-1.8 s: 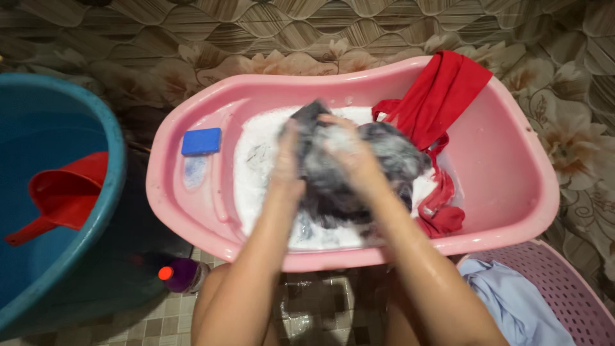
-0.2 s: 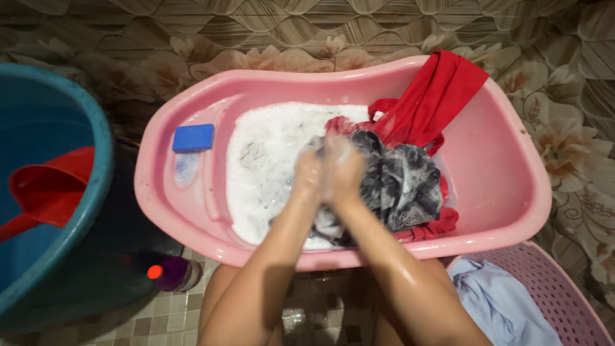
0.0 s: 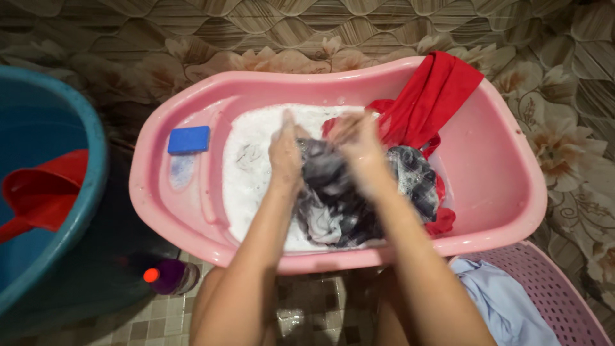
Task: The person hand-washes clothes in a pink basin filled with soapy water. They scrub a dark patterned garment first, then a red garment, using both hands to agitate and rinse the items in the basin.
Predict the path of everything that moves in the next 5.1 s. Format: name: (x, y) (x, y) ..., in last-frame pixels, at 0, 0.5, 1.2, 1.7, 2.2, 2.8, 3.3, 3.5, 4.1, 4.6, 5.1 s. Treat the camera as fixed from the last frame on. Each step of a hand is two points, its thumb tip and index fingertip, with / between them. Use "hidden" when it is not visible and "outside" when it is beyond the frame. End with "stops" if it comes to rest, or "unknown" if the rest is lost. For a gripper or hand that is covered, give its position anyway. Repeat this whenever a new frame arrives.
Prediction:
dark plaid garment: (346, 190) (350, 190) (350, 164) (341, 189) (371, 180) (370, 178) (343, 194) (349, 176) (337, 185) (369, 178) (337, 193)
left hand: (288, 113)/(310, 136) (330, 181)/(300, 152) (303, 154)/(312, 126) (324, 176)/(305, 156) (317, 141)/(333, 135) (318, 144)/(329, 143) (323, 162)/(285, 131) (336, 189)/(325, 176) (321, 152)/(333, 156) (322, 144)/(338, 148) (333, 156)/(316, 121)
right hand: (337, 153)/(335, 123) (361, 124)/(354, 118) (387, 134)/(379, 117) (345, 164)/(350, 135) (325, 121)/(333, 124) (324, 129)/(325, 130) (359, 170)/(366, 158) (376, 142)/(379, 126) (333, 131)/(333, 133) (323, 142)/(326, 149) (356, 191)/(361, 143)

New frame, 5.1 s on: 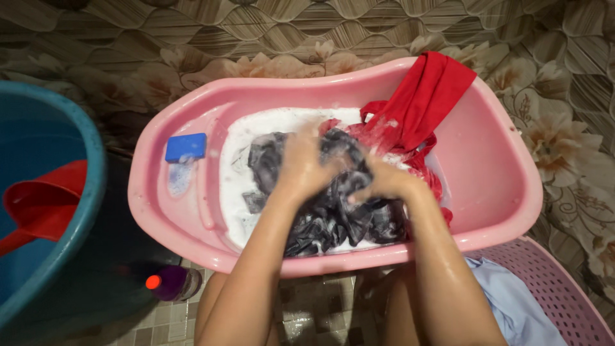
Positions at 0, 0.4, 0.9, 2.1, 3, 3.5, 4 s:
dark plaid garment: (332, 197) (321, 192) (318, 200) (361, 173) (334, 160) (337, 169) (342, 183)
left hand: (326, 161)/(308, 127) (298, 126)/(321, 122) (305, 147)/(321, 147) (301, 140)/(307, 134) (264, 133)/(261, 126) (320, 154)/(302, 150) (320, 133)/(318, 136)
right hand: (351, 194)/(354, 147) (307, 158)/(316, 135) (303, 147)/(311, 150) (310, 160)/(315, 143) (390, 151)/(398, 139) (336, 167)/(336, 150) (336, 113)/(338, 115)

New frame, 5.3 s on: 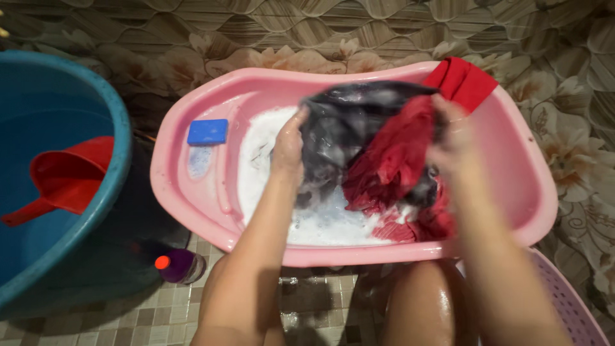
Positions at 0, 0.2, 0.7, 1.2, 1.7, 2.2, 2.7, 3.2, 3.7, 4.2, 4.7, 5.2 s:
dark plaid garment: (346, 130) (375, 154) (366, 150) (352, 150) (369, 146) (352, 150) (360, 144) (346, 141) (345, 158) (348, 148) (342, 156) (335, 156)
left hand: (316, 117)/(328, 115) (317, 128)/(317, 124) (343, 163)/(339, 161) (295, 125)/(314, 118) (309, 117)/(300, 126) (364, 209)/(347, 169) (324, 125)/(318, 130) (294, 156)/(291, 138) (342, 142)/(333, 136) (349, 104)/(337, 99) (290, 40)/(294, 65) (281, 131)/(259, 127)
right hand: (431, 101)/(422, 100) (333, 143)/(344, 130) (388, 77)/(391, 64) (353, 140)/(351, 126) (436, 97)/(442, 99) (384, 198)/(385, 169) (393, 162)/(401, 140) (400, 127)/(402, 118) (363, 144)/(367, 138) (331, 158)/(334, 154) (330, 202)/(341, 192) (388, 159)/(417, 143)

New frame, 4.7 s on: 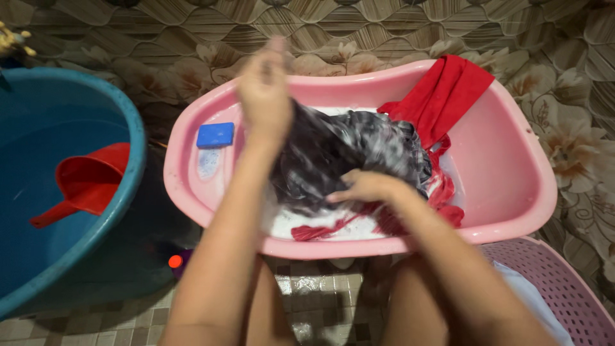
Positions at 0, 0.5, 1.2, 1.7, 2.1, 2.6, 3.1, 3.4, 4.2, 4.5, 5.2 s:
dark plaid garment: (341, 154) (335, 155) (340, 156) (347, 157) (337, 99) (327, 124) (331, 160) (333, 160) (344, 159) stops
left hand: (287, 43)/(293, 66) (281, 130)/(261, 127) (341, 132)/(349, 119) (372, 120)/(359, 105) (294, 33)/(300, 17) (332, 130)/(321, 121) (319, 187)/(326, 156) (318, 184)/(317, 167) (352, 147)/(340, 123) (344, 158)/(317, 143) (320, 100)/(341, 108)
right hand: (331, 200)/(342, 191) (386, 157)/(415, 142) (347, 113)/(347, 112) (363, 119)/(357, 103) (373, 124)/(349, 121) (341, 125)/(347, 115) (339, 196)/(347, 163) (342, 181)/(348, 162) (369, 124)/(343, 130) (375, 115)/(361, 119) (366, 148)/(359, 152)

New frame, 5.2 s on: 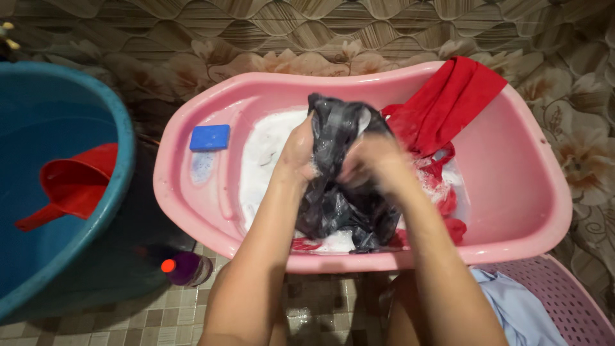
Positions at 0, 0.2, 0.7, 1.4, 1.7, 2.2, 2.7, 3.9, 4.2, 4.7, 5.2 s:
dark plaid garment: (341, 168) (359, 154) (333, 175) (347, 170) (384, 147) (343, 162) (365, 132) (338, 168) (347, 143) (364, 155) (357, 145)
left hand: (320, 105)/(342, 114) (339, 104)/(371, 115) (280, 110)/(274, 119) (295, 129)/(289, 142) (341, 179)/(336, 157) (304, 112)/(315, 103) (381, 184)/(364, 157) (324, 147)/(329, 138) (248, 131)/(248, 132) (282, 108)/(301, 92) (274, 143)/(269, 130)
right hand: (368, 154)/(361, 157) (334, 157)/(328, 164) (352, 141)/(342, 143) (381, 126)/(371, 119) (430, 103)/(409, 92) (331, 165)/(321, 163) (379, 123)/(369, 119) (364, 128)/(356, 125) (448, 91)/(438, 92) (329, 197)/(345, 187) (427, 119)/(419, 113)

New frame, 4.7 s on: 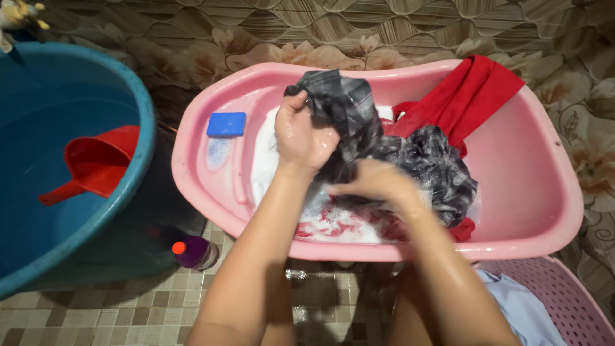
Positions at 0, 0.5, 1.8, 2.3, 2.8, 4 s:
dark plaid garment: (380, 149) (372, 140) (372, 170) (364, 167) (360, 168) (369, 196)
left hand: (302, 97)/(322, 81) (289, 133)/(285, 119) (342, 189)/(325, 169) (354, 159)/(351, 157) (296, 144)/(293, 114) (325, 196)/(329, 190)
right hand: (341, 189)/(357, 180) (446, 116)/(438, 110) (362, 225)/(367, 219) (387, 158)/(387, 154) (393, 171)/(393, 179) (386, 168)/(377, 162)

